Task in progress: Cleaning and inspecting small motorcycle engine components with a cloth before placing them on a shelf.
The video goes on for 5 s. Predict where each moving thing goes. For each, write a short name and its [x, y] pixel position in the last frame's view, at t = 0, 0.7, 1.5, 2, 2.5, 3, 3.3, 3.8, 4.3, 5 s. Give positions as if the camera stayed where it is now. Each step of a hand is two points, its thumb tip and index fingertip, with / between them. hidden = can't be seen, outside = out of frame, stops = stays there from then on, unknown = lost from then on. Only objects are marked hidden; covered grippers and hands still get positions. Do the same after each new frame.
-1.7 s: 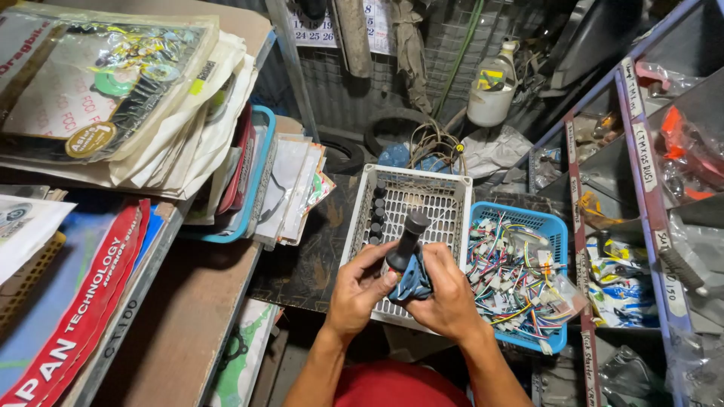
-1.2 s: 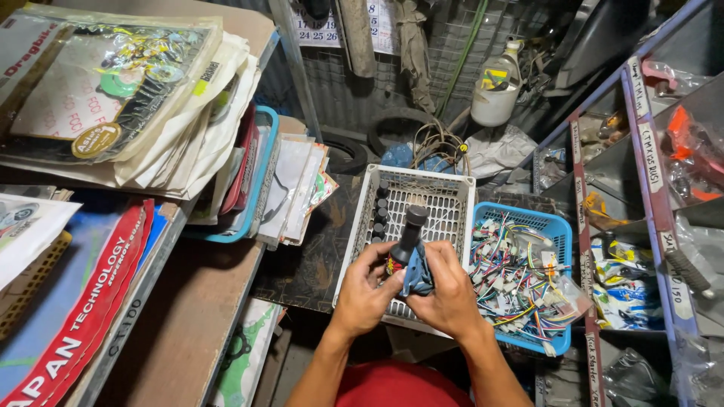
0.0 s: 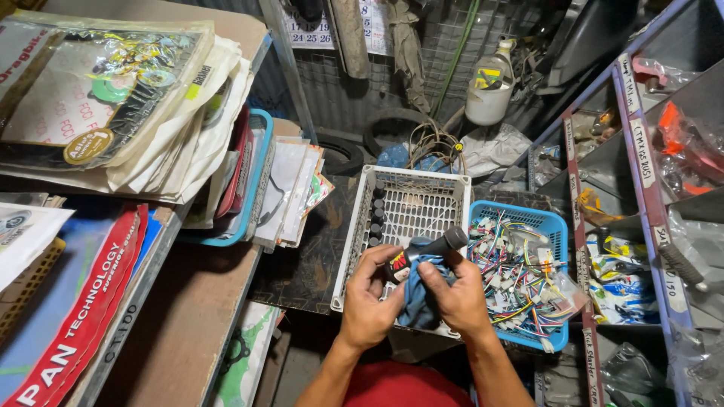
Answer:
blue cleaning cloth: [420, 291] [428, 295] [428, 291] [424, 300] [423, 300] [429, 293] [427, 292] [405, 285] [426, 268] [419, 239]
small black long-necked bottle: [421, 254] [431, 257] [423, 257] [424, 263] [420, 261] [421, 256] [382, 251] [384, 270] [408, 237] [404, 205]
left hand: [410, 285]/[402, 250] [410, 288]/[412, 260] [413, 297]/[409, 258] [396, 276]/[410, 263] [389, 268]/[414, 272] [419, 291]/[416, 261] [395, 274]/[383, 251] [385, 287]/[383, 259] [416, 249]/[403, 226] [410, 214]/[401, 201]
right hand: [423, 270]/[419, 258] [438, 266]/[431, 258] [431, 270]/[425, 260] [428, 275]/[421, 264] [423, 278]/[417, 263] [438, 259]/[425, 257] [441, 258]/[428, 249] [395, 282]/[388, 257] [418, 250]/[416, 231] [413, 208]/[415, 201]

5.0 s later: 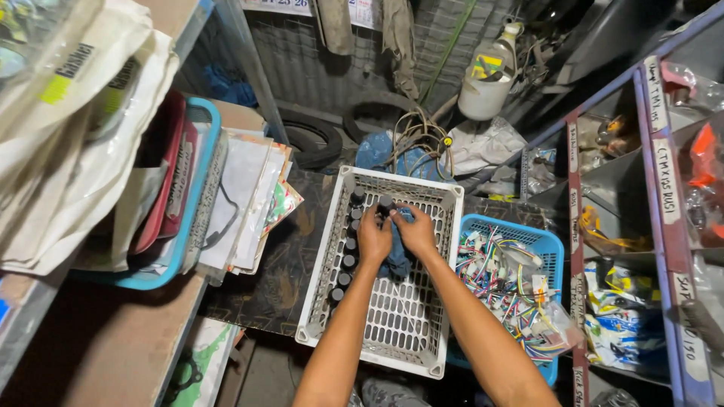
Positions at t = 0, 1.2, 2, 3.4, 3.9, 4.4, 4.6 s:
blue cleaning cloth: [397, 249] [402, 253] [394, 267] [381, 252] [382, 245] stops
small black long-necked bottle: [384, 210] [378, 212] [370, 233] [365, 196] [364, 192] [362, 196] [358, 199]
left hand: [389, 222]/[381, 205] [395, 223]/[376, 210] [379, 237]/[366, 224] [375, 202]/[368, 182] [367, 208]/[361, 194] [358, 204]/[353, 192] [355, 208]/[349, 202]
right hand: [393, 214]/[396, 206] [399, 215]/[398, 209] [380, 231]/[378, 225] [373, 205]/[376, 195] [374, 211]/[378, 193] [373, 214]/[373, 200] [372, 214]/[371, 199]

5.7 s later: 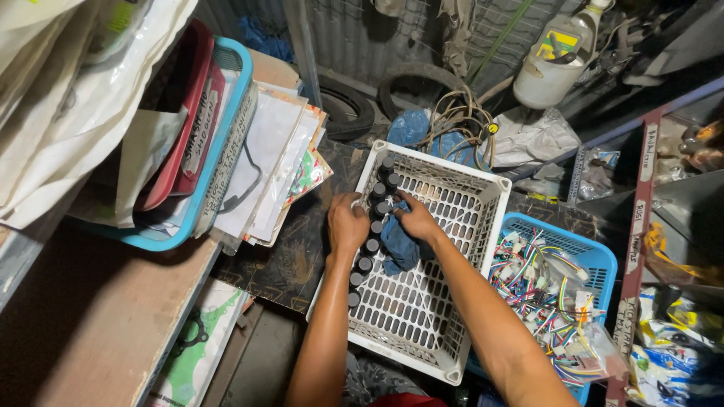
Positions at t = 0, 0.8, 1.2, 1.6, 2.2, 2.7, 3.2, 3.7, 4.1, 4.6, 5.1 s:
blue cleaning cloth: [398, 242] [412, 279] [383, 289] [411, 273] [390, 310] [384, 288] [379, 288] [388, 285] [390, 276] [250, 392] [199, 397]
left hand: [357, 207]/[361, 196] [369, 295]/[349, 287] [362, 294]/[349, 290] [355, 296]/[344, 291] [356, 293]/[340, 276] [366, 271]/[358, 254] [360, 271]/[351, 257] [363, 273]/[352, 260] [331, 286]/[328, 282] outside outside
right hand: [394, 212]/[394, 194] [391, 260]/[390, 256] [369, 282]/[362, 261] [366, 281]/[365, 262] [371, 291]/[368, 267] [378, 260]/[389, 233] [376, 256]/[384, 228] [379, 255]/[381, 246] [364, 246]/[363, 239] [204, 389]/[195, 379] outside/[118, 377]

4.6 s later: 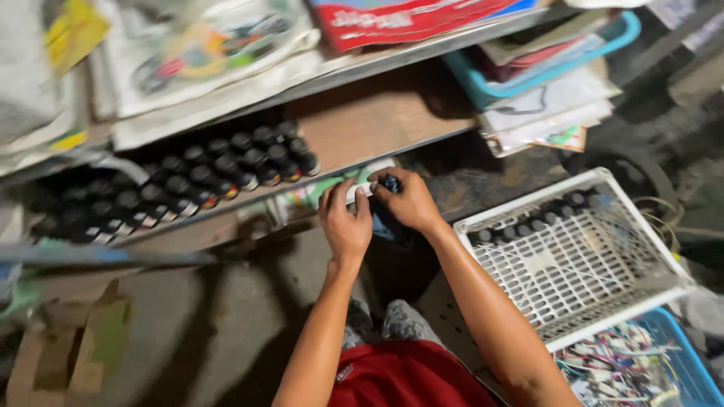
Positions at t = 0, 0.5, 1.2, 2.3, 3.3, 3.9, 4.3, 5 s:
blue cleaning cloth: [389, 220] [347, 199] [348, 199] [542, 293] [585, 241] [585, 237] [589, 260] [591, 257]
small black long-necked bottle: [303, 157] [312, 154] [319, 165] [532, 268] [580, 208] [570, 223] [604, 216] [610, 223]
left hand: [358, 190]/[355, 178] [314, 188]/[309, 164] [322, 198]/[314, 176] [505, 280]/[536, 257] [555, 233]/[575, 220] [535, 233]/[548, 224] [555, 228]/[572, 218] [564, 230]/[575, 218]
right hand: [373, 191]/[371, 182] [321, 176]/[326, 145] [321, 174]/[334, 155] [555, 275]/[568, 250] [640, 229]/[642, 224] [578, 231]/[596, 210] [572, 263]/[578, 242] [571, 256]/[580, 234]

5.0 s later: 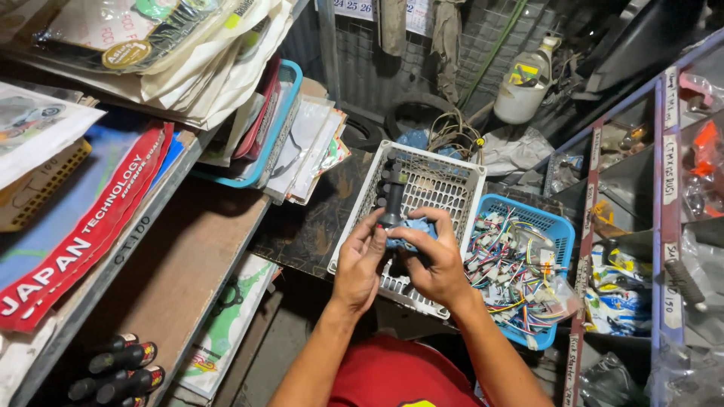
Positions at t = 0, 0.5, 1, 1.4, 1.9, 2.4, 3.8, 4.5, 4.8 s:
blue cleaning cloth: [409, 236] [400, 259] [408, 259] [416, 259] [403, 267] [407, 261] [404, 251] [423, 251] [424, 253]
small black long-necked bottle: [393, 214] [381, 210] [395, 216] [403, 233] [398, 220] [400, 221] [382, 218] [413, 230] [410, 230]
left hand: [381, 232]/[385, 211] [376, 233]/[377, 209] [392, 239]/[387, 215] [399, 258]/[397, 237] [398, 242]/[390, 217] [396, 243]/[393, 223] [392, 241]/[382, 221] [400, 259]/[406, 237] [409, 262]/[409, 233]
right hand: [401, 244]/[389, 229] [392, 249]/[399, 242] [410, 232]/[412, 223] [412, 228]/[418, 219] [408, 233]/[410, 227] [410, 235]/[412, 228] [397, 239]/[398, 231] [420, 231]/[426, 218] [417, 238]/[422, 227]

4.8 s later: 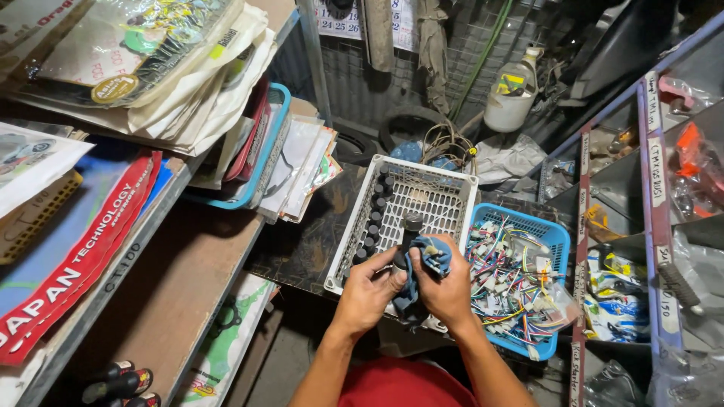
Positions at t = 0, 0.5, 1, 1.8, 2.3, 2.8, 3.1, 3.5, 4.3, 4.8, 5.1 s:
blue cleaning cloth: [421, 269] [387, 278] [431, 274] [408, 271] [408, 283] [419, 274] [392, 277] [416, 275] [397, 278] [424, 270] [399, 280]
small black long-necked bottle: [406, 246] [367, 230] [417, 252] [395, 247] [387, 234] [403, 254] [373, 234] [405, 243] [377, 233] [409, 247] [378, 227]
left hand: [406, 279]/[405, 249] [375, 259]/[370, 235] [416, 282]/[412, 255] [397, 286]/[389, 252] [399, 259]/[389, 234] [407, 285]/[402, 254] [378, 267]/[377, 245] [403, 280]/[400, 252] [378, 264]/[374, 243] [410, 284]/[406, 251] [380, 258]/[373, 231]
right hand: [412, 254]/[418, 243] [381, 269]/[385, 250] [427, 250]/[430, 241] [400, 252]/[406, 241] [393, 266]/[402, 253] [409, 249]/[414, 240] [381, 265]/[389, 244] [408, 254]/[417, 241] [380, 262]/[388, 243] [416, 248]/[423, 237] [384, 269]/[392, 249]

